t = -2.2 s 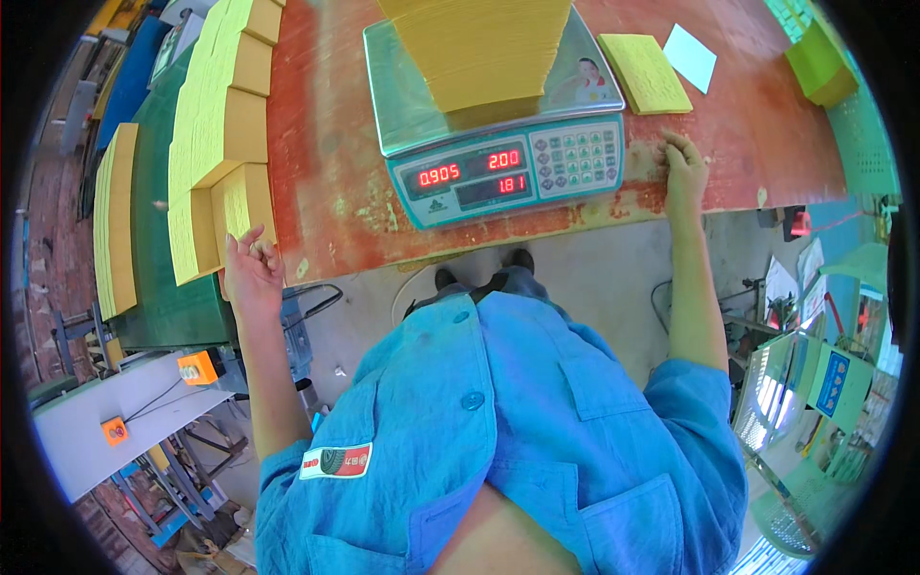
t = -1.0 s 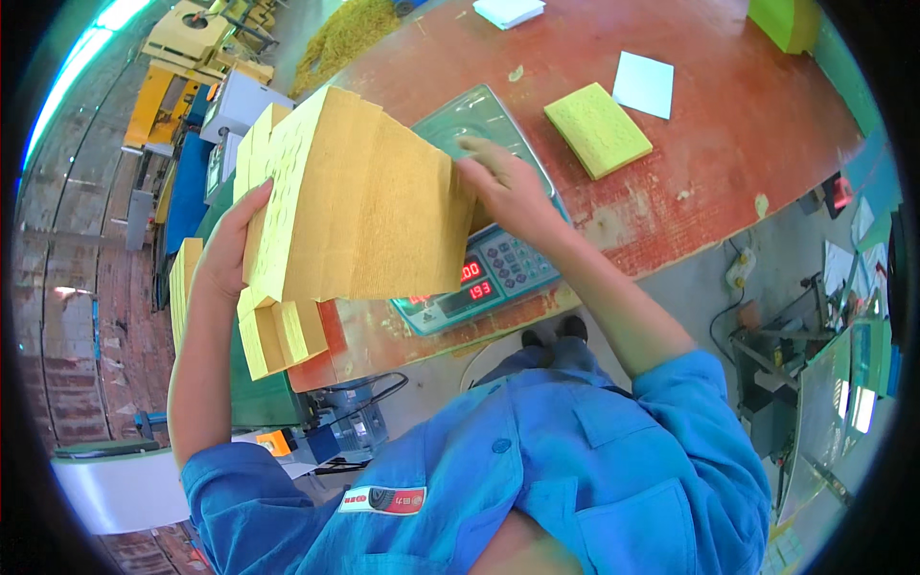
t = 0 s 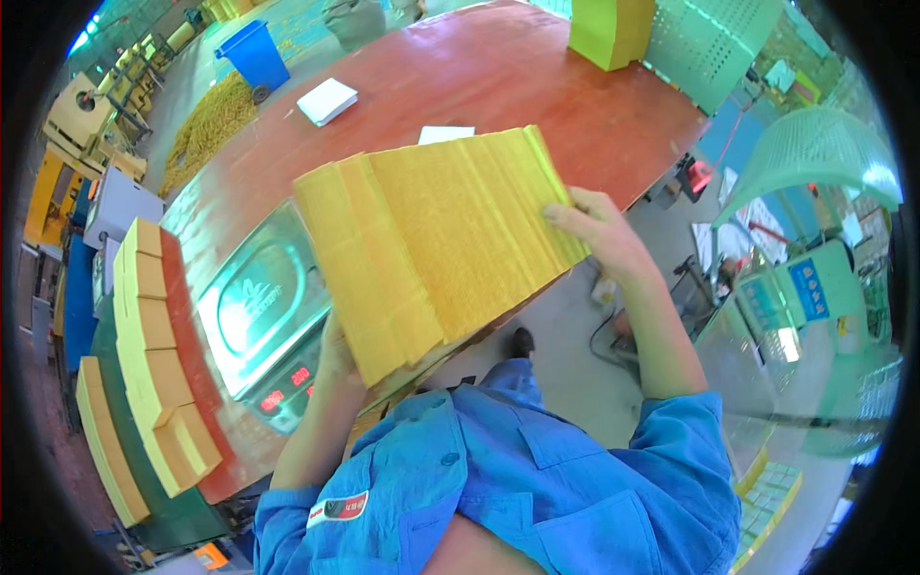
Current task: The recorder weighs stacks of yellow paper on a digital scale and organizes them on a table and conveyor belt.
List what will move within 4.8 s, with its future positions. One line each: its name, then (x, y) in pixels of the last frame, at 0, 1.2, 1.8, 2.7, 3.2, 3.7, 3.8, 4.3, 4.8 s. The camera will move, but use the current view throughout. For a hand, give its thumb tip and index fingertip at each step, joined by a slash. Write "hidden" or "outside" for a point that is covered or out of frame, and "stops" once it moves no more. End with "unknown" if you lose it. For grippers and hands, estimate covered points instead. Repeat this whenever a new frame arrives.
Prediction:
tall yellow paper stack: (438, 244) (564, 147) (567, 170) (568, 130) (532, 72) (538, 78) (552, 66) (567, 44) (570, 25)
left hand: (345, 293)/(385, 273) (497, 177)/(492, 159) (520, 216)/(511, 200) (569, 127)/(534, 107) (500, 37)/(514, 49) (501, 44)/(509, 56) (527, 36)/(530, 53) (560, 13)/(557, 31) outside/(555, 20)
right hand: (546, 217)/(536, 211) (629, 162)/(623, 132) (617, 190)/(615, 162) (618, 114)/(601, 111) (573, 74)/(554, 88) (574, 86)/(573, 89) (597, 86)/(597, 87) (577, 109)/(577, 111) (580, 87)/(580, 80)

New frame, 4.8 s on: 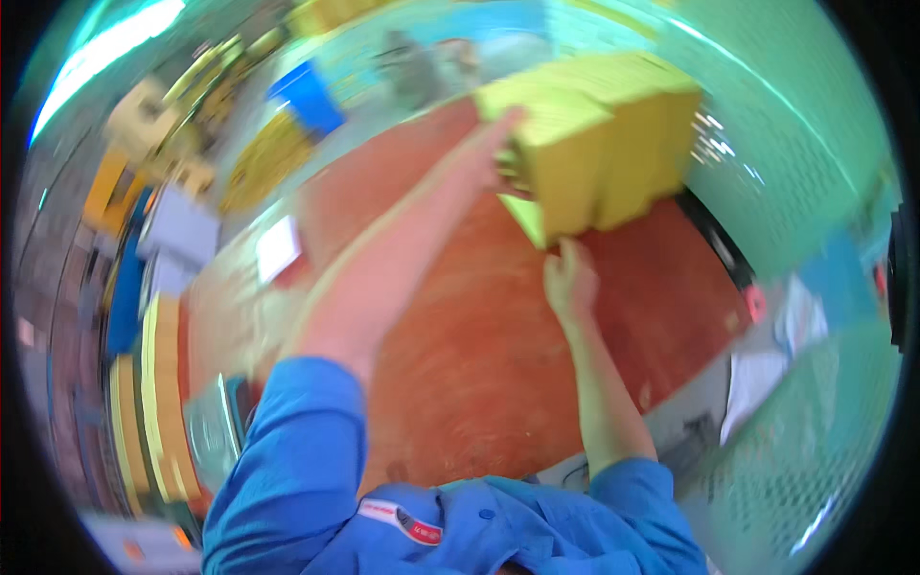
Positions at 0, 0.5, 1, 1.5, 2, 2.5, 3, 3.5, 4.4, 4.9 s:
tall yellow paper stack: (551, 158) (532, 187) stops
short yellow paper stack: (177, 463) (177, 463) (181, 459) (208, 485) (221, 508) (282, 498) (348, 523) (349, 524) (337, 474) (325, 484)
thin yellow paper stack: (305, 410) (305, 410) (305, 410) (305, 410) (305, 410) (305, 410) (334, 390) (319, 408) (364, 468) (367, 484)
left hand: (532, 106)/(539, 141) (278, 401)/(283, 369) (186, 475)/(181, 473) (206, 493)/(199, 482) (219, 522)/(227, 515) (226, 503)/(229, 488) (313, 391)/(311, 359) (306, 422)/(288, 384) (318, 503)/(327, 492) (321, 492)/(322, 462)
right hand: (562, 257)/(569, 241) (589, 245)/(586, 240) (257, 491)/(247, 488) (247, 520)/(254, 515) (225, 522)/(235, 509) (308, 521)/(315, 492) (376, 545)/(389, 515) (376, 546)/(386, 516) (368, 501)/(378, 479) (372, 508)/(389, 487)

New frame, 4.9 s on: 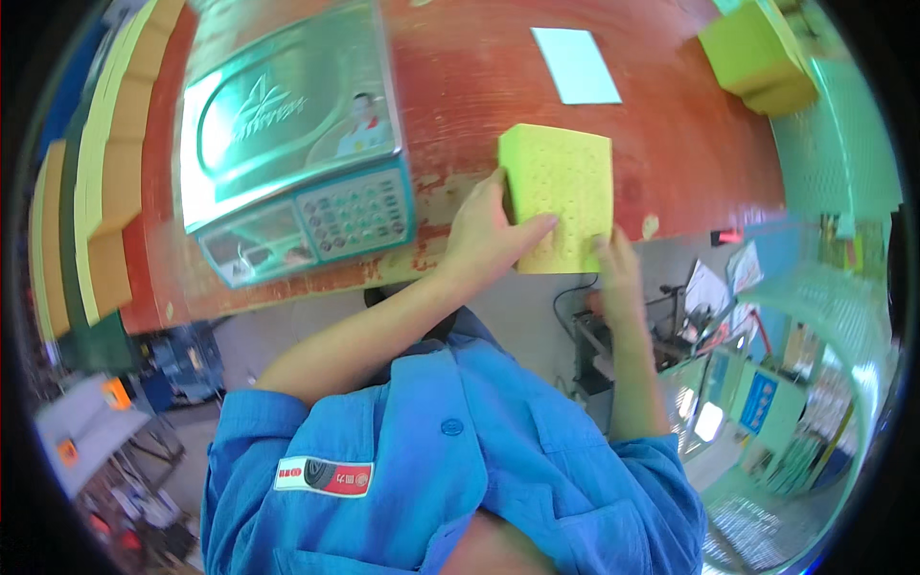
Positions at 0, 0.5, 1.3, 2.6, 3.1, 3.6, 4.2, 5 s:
short yellow paper stack: (558, 197) (534, 228) (525, 174) (529, 120) (525, 138) (532, 116) (531, 125) (531, 125)
thin yellow paper stack: (539, 222) (570, 243) (563, 180) (569, 116) hidden hidden hidden hidden
yellow paper block: (115, 183) (115, 183) (115, 183) (115, 183) (115, 183) (115, 183) (115, 188) (146, 320)
left hand: (542, 214)/(513, 173) (498, 244)/(487, 172) (474, 208)/(482, 154) (467, 190)/(476, 122) (469, 123)/(468, 38) (497, 141)/(464, 108) (117, 168)/(100, 159) (123, 352)/(128, 317)
right hand: (599, 241)/(604, 217) (581, 276)/(565, 248) (564, 200)/(564, 159) (534, 192)/(553, 130) (564, 156)/(532, 136) (585, 121)/(571, 114) (217, 318)/(206, 310) (185, 375)/(166, 322)

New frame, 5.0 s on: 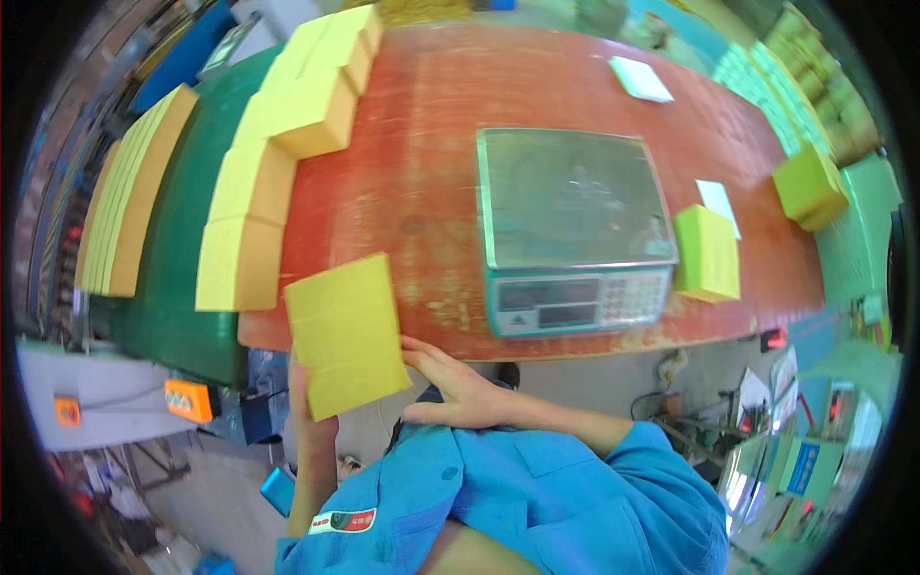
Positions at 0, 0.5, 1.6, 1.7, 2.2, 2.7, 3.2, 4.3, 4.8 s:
yellow paper block: (346, 336) (592, 179) stops
yellow paper block: (309, 114) (309, 114) (379, 281) (369, 307) (378, 352) (450, 314) (639, 117) (617, 86) (614, 82)
left hand: (302, 360)/(310, 323) (529, 219)/(583, 214) (356, 325)/(362, 266) (336, 351)/(307, 310) (351, 391)/(346, 358) (367, 383)/(388, 332) (616, 53)/(586, 72) (539, 72)/(578, 78) (401, 222)/(401, 197)
right hand: (413, 410)/(400, 348) (617, 214)/(630, 159) (375, 241)/(373, 200) (378, 280)/(378, 252) (407, 341)/(410, 317) (556, 314)/(520, 305) (670, 115)/(644, 125) (632, 98)/(609, 99) (703, 240)/(686, 224)

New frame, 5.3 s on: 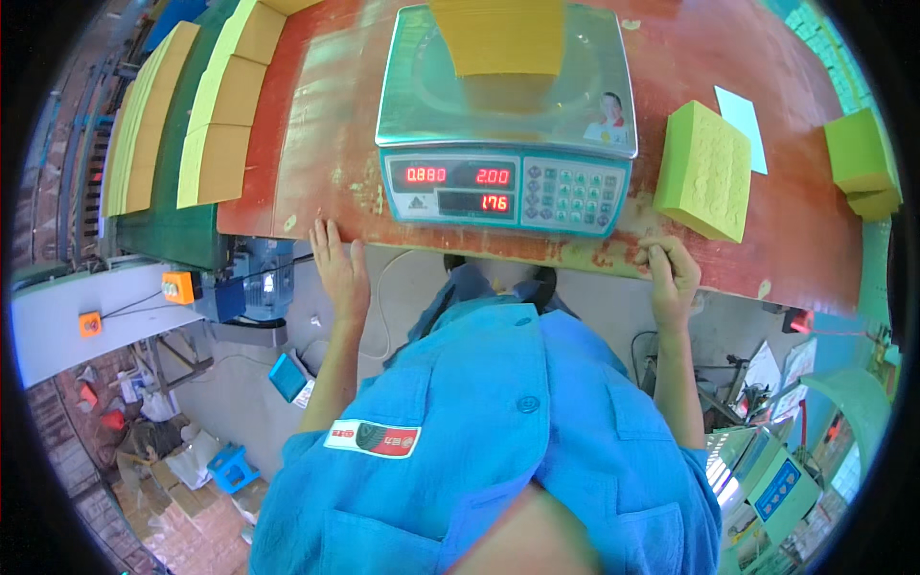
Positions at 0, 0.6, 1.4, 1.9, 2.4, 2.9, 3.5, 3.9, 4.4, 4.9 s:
few yellow paper sheets: hidden hidden (762, 190) (732, 261) hidden outside outside outside outside outside
left hand: (355, 244)/(328, 222) (413, 245)/(409, 223) (700, 211)/(705, 205) (670, 240)/(675, 211) unknown
right hand: (657, 248)/(645, 246) (638, 254)/(631, 250) (671, 308)/(665, 299) (726, 299)/(736, 262) unknown

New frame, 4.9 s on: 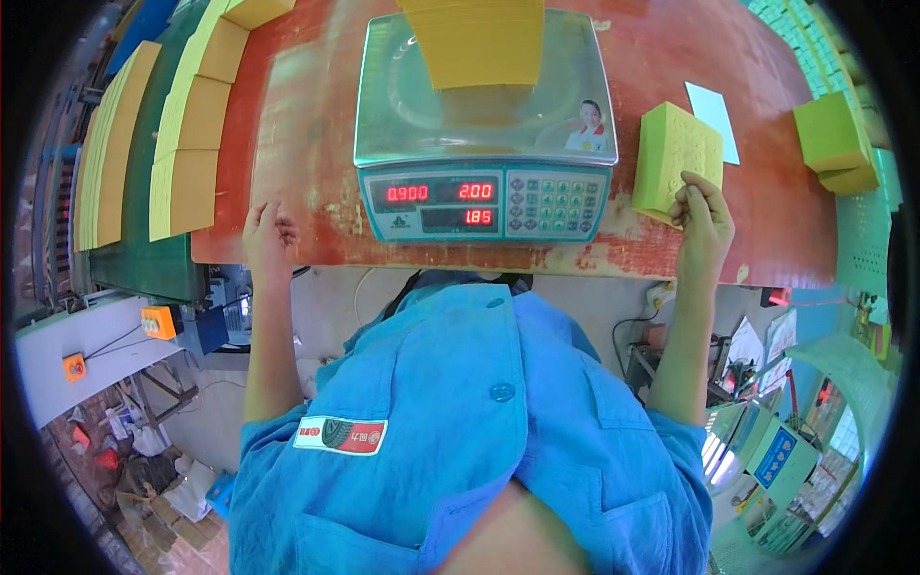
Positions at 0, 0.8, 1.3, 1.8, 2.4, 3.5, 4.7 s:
yellow paper block: (482, 50) (482, 50) (448, 122) (459, 160) (776, 273) (805, 217) (802, 224)
yellow paper block: outside outside outside (424, 45) (789, 250) (813, 190) (793, 193)
few yellow paper sheets: outside outside outside outside (831, 260) (836, 192) (804, 179)
left hand: (274, 199)/(277, 199) outside outside outside (737, 208)/(727, 210) (785, 208)/(776, 169) (773, 157)/(766, 128)
right hand: (693, 188)/(686, 176) outside (547, 73)/(537, 52) (500, 193)/(467, 180) (812, 303)/(803, 280) (809, 261)/(820, 234) (798, 256)/(809, 241)

